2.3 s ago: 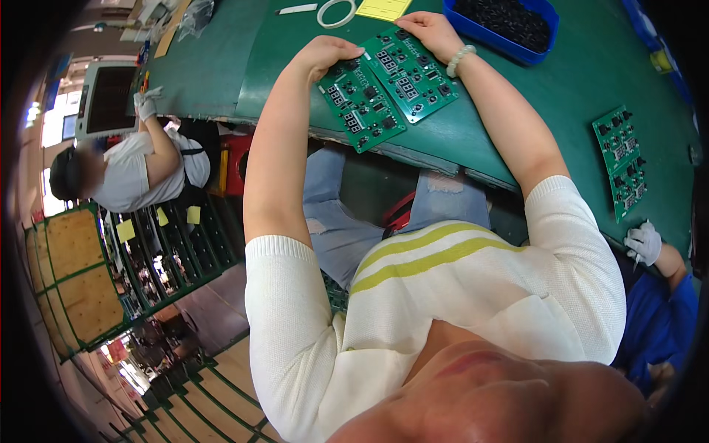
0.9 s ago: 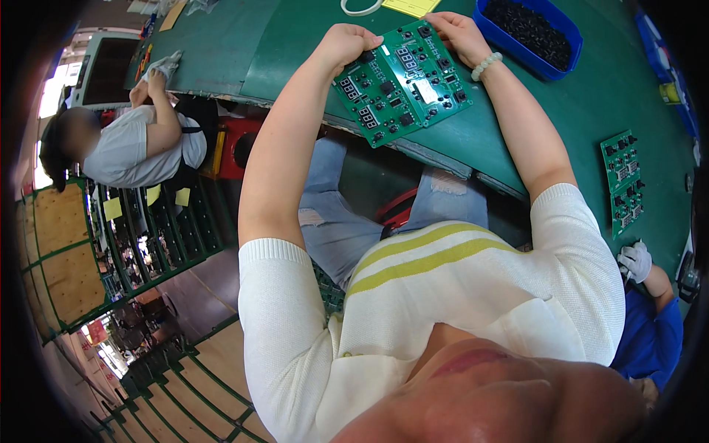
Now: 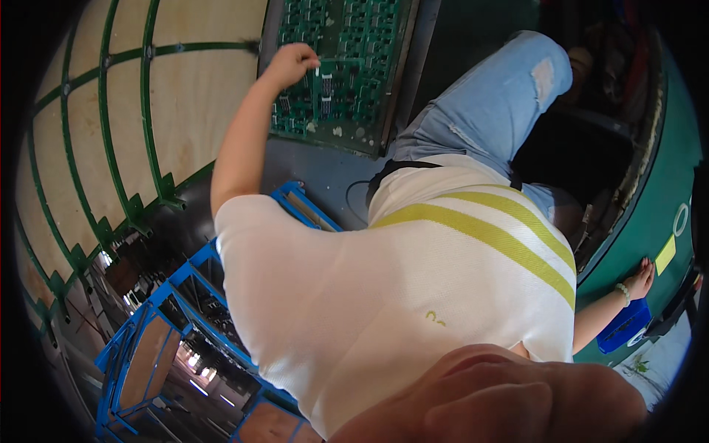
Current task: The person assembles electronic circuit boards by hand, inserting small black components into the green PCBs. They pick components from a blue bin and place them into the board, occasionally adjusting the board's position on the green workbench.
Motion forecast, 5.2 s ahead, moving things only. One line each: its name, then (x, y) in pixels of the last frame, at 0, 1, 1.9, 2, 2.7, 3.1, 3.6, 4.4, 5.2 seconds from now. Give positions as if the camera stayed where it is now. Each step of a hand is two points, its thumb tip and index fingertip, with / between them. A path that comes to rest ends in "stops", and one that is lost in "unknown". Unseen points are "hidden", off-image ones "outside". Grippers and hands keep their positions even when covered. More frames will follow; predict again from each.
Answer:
pair of green circuit boards: (338, 83) (345, 134) (348, 125) stops
left hand: (316, 64)/(314, 59) (356, 126)/(356, 124) (356, 114)/(356, 112) (357, 116)/(357, 114) (356, 95)/(349, 93) (359, 101)/(351, 98) (352, 97)/(348, 97) (350, 96)/(348, 95) (400, 77)/(407, 58)
right hand: (650, 265)/(651, 261) (652, 256)/(658, 256) (654, 251)/(661, 249) (654, 250)/(661, 248) (651, 252)/(656, 248) (650, 251)/(656, 248) stops

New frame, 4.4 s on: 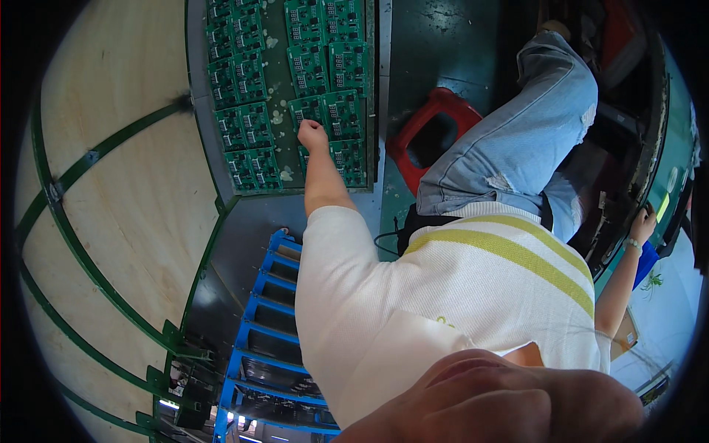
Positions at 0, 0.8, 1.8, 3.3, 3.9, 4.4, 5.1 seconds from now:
left hand: (316, 126)/(315, 126) (374, 91)/(377, 66) (131, 169)/(97, 197) (75, 195)/(75, 195) (68, 197)/(67, 201) (69, 197)/(67, 199) (66, 194)/(64, 195)

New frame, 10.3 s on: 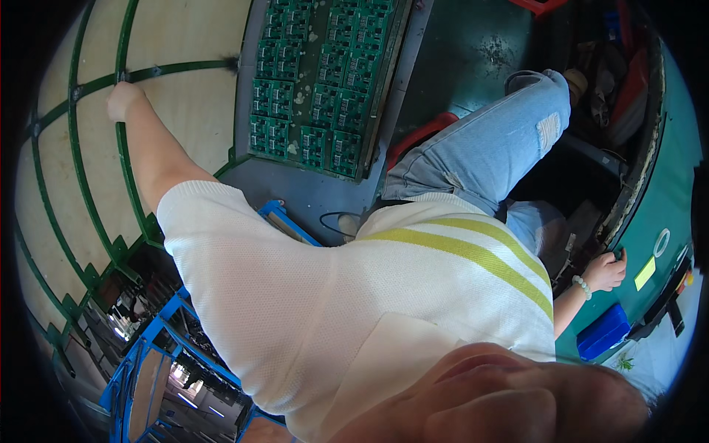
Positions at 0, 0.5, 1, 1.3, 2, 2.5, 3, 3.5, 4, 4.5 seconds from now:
speckled dark green tray: (121, 89) (155, 74) (281, 9) (318, 31) (315, 32) (384, 68) stops
left hand: (127, 90)/(124, 92) (162, 81)/(151, 87) (281, 74)/(261, 71) (358, 85)/(345, 81) (370, 88)/(366, 87) (427, 31)/(418, 43) unknown

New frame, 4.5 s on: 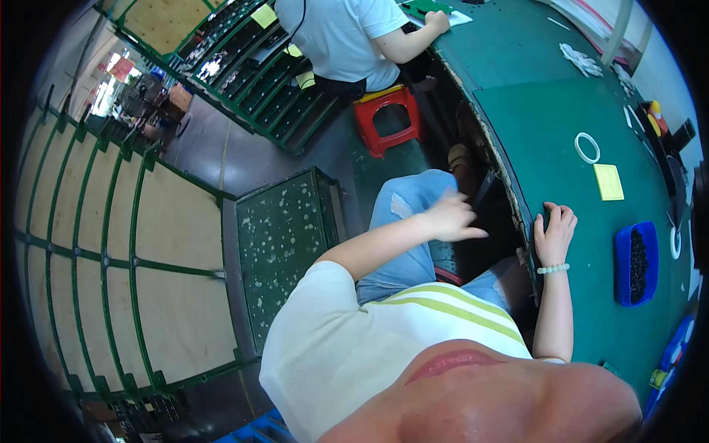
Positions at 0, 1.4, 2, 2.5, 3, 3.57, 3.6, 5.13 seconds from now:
green circuit board panel with displays: (597, 391) (597, 391) (597, 391) (597, 391) (597, 391) (591, 404) (591, 403) (589, 275)
left hand: (474, 238)/(462, 226) (430, 232)/(425, 229) (426, 223)/(425, 213) (429, 210)/(430, 200) (559, 237)/(567, 234) (583, 382)/(597, 386) (582, 382)/(597, 385) (555, 256)/(570, 255)
right hand: (544, 218)/(551, 206) (542, 217)/(549, 205) (556, 228)/(564, 220) (625, 252)/(637, 252) (637, 249)/(638, 250) (646, 246)/(644, 249) (648, 249)/(647, 251) (654, 236)/(651, 232)

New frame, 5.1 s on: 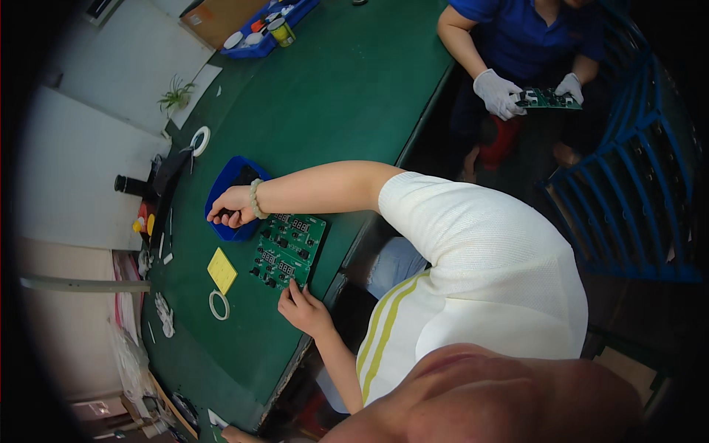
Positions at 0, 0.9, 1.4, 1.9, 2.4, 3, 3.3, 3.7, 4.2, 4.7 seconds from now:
green circuit board panel with displays: (288, 249) (287, 260) (282, 277) (276, 292) (285, 281) (285, 282) (285, 282) (281, 284) (283, 285) (286, 280)
handful of small black components: (228, 214) (262, 214) (271, 224) (276, 242) (272, 236) (279, 245) (278, 243) (277, 248) (281, 255) (275, 249)
left hand: (304, 289)/(292, 281) (309, 300)/(295, 292) (276, 308)/(264, 298) (262, 253)/(257, 254) (279, 318)/(273, 318) (279, 317)/(277, 318) (280, 316)/(278, 317) (276, 313)/(271, 314) (270, 272)/(264, 272) (270, 302)/(265, 301)
right hand: (211, 214)/(211, 219) (241, 220)/(239, 225) (252, 229)/(259, 237) (256, 246)/(268, 252) (257, 242)/(254, 248) (264, 254)/(261, 259) (264, 253)/(262, 258) (260, 254)/(265, 262) (265, 266)/(275, 269) (253, 250)/(265, 265)

